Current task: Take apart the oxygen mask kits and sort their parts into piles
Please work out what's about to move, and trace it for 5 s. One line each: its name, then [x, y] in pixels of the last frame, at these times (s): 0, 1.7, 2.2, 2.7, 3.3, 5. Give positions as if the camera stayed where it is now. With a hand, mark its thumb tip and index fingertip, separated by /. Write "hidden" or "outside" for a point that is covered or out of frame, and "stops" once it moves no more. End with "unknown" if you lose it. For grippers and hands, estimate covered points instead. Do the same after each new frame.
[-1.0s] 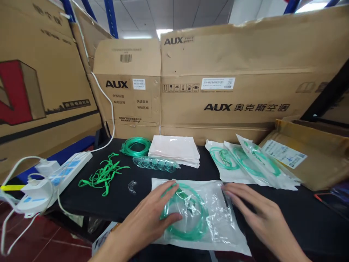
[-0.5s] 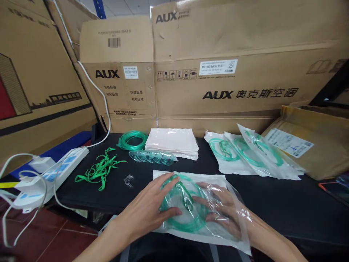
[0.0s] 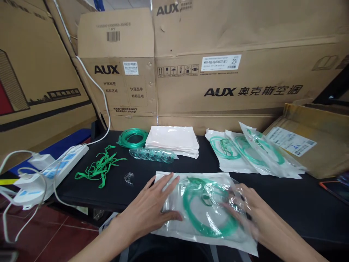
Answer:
white and clear packaging pouch: [201, 210] [171, 131] [170, 136] stops
coiled green oxygen tubing: [210, 208] hidden [209, 207] [196, 207] [193, 207] [189, 197]
clear green oxygen mask: [209, 195] hidden [184, 185] [177, 192] [173, 199] [163, 184]
green elastic strap: [206, 189] hidden [198, 185] [183, 191] [185, 206] [174, 189]
left hand: [182, 218]/[180, 178] [183, 141]/[185, 132] [191, 154]/[190, 153] [182, 181]/[183, 175] unknown

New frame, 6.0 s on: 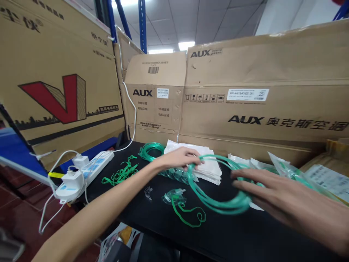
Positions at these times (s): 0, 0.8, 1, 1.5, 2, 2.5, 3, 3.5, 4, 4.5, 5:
coiled green oxygen tubing: [219, 184] [153, 147] stops
clear green oxygen mask: [174, 196] [174, 196] [174, 196] [180, 200] [203, 207] [206, 208] [214, 204] [220, 204] [214, 206] [211, 206] [218, 206]
green elastic strap: [188, 213] [188, 213] [188, 213] [187, 221] [193, 228] [199, 234] [200, 219] [199, 212] [194, 222] [197, 231] [195, 229]
left hand: [203, 162]/[203, 166] [148, 142]/[146, 141] [148, 141]/[146, 139] [174, 191]/[182, 190] [194, 193]/[198, 191] [207, 218]/[205, 220] [199, 204]/[200, 206] [195, 198]/[197, 201] [197, 204]/[199, 208] [197, 204]/[197, 208] [195, 215]/[191, 205]
right hand: [246, 197]/[230, 191] [158, 148]/[156, 141] [176, 152]/[171, 152] [188, 189]/[185, 185] [205, 201]/[197, 197] [207, 210]/[204, 199] [213, 201]/[210, 196] [220, 201]/[217, 198] [214, 204]/[210, 200] [214, 204]/[212, 201] [217, 203]/[215, 202]

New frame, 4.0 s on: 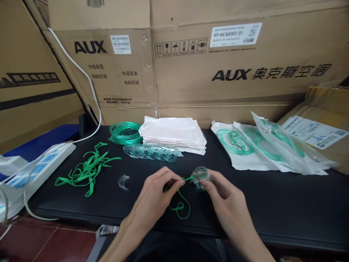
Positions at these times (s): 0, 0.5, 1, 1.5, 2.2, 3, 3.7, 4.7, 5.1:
clear green oxygen mask: [200, 178] [198, 178] [205, 177] [202, 177] [195, 188] [183, 180] [187, 186] [191, 182] [194, 190]
green elastic strap: [180, 201] [183, 210] [182, 207] [116, 178] [86, 170] hidden hidden hidden hidden
small metal nose clip: hidden hidden [206, 171] [203, 171] [190, 184] [178, 175] [183, 184] [188, 180] [186, 186]
left hand: [181, 181]/[184, 185] [182, 181]/[183, 185] [181, 192]/[176, 182] [126, 157]/[124, 155] [189, 181]/[193, 187] [177, 175]/[186, 178] [182, 183]/[190, 187] [186, 184]/[189, 185] [188, 194]/[191, 181]
right hand: [200, 177]/[196, 173] [200, 177]/[198, 173] [203, 175]/[201, 174] [200, 177]/[198, 174] [191, 188]/[186, 179] [184, 178]/[181, 170] [185, 182]/[182, 177] [188, 179]/[183, 173] [189, 182]/[185, 178]

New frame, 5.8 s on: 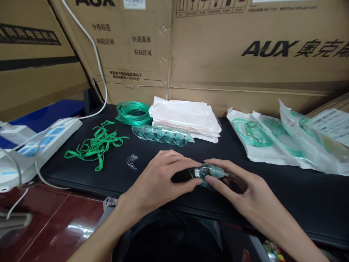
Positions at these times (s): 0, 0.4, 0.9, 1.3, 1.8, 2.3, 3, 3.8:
clear green oxygen mask: [209, 175] [218, 181] [219, 178] [191, 134] [187, 137] [184, 138] [191, 139] [191, 139]
small metal nose clip: [197, 173] [161, 169] [134, 161] hidden hidden hidden hidden hidden
white and clear packaging pouch: [315, 135] [315, 135] [315, 135] [315, 135] [315, 135] [315, 135] [317, 134] [265, 51]
coiled green oxygen tubing: [313, 132] [313, 132] [313, 132] [313, 132] [313, 132] [313, 132] [307, 127] [274, 66]
left hand: [199, 180]/[203, 166] [164, 171]/[162, 168] [138, 168]/[143, 152] [178, 135]/[182, 130] [179, 136]/[182, 131] [178, 134]/[182, 131] [177, 129]/[182, 127] [209, 109]/[204, 99]
right hand: [205, 176]/[203, 163] [218, 183]/[216, 168] [219, 180]/[217, 165] [200, 133]/[200, 126] [196, 137]/[188, 128] [192, 142]/[184, 129] [284, 111]/[294, 107] [282, 84]/[268, 62]

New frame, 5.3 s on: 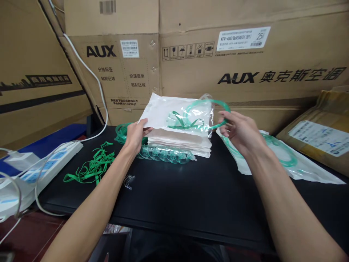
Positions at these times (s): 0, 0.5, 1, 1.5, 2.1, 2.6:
white and clear packaging pouch: [176, 115] [176, 129] [178, 133] [176, 131] stops
coiled green oxygen tubing: [207, 115] [293, 81] outside hidden [204, 197] [203, 197]
clear green oxygen mask: [183, 121] [222, 133] [242, 140] [208, 182] [167, 206] [177, 211]
green elastic strap: [179, 124] [217, 142] [240, 152] [215, 216] [169, 220] [178, 229]
left hand: [148, 118]/[150, 121] [150, 119]/[142, 108] [180, 127]/[178, 123] [218, 180]/[225, 176] [173, 237]/[172, 202] [187, 207]/[181, 201]
right hand: [220, 113]/[221, 113] [297, 102]/[303, 97] outside unknown

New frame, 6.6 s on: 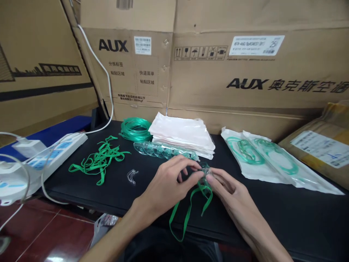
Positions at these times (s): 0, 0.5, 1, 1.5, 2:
clear green oxygen mask: [203, 177] [217, 180] [209, 185] [214, 189] [224, 193]
green elastic strap: [187, 210] [205, 186] [173, 170] [177, 172] [179, 171]
left hand: [202, 174]/[203, 169] [194, 183]/[192, 186] [202, 196]/[202, 195] [199, 192]/[199, 190] [194, 185]/[196, 188]
right hand: [206, 174]/[203, 169] [209, 177]/[209, 170] [202, 186]/[203, 174] [205, 189]/[204, 178] [215, 190]/[213, 179]

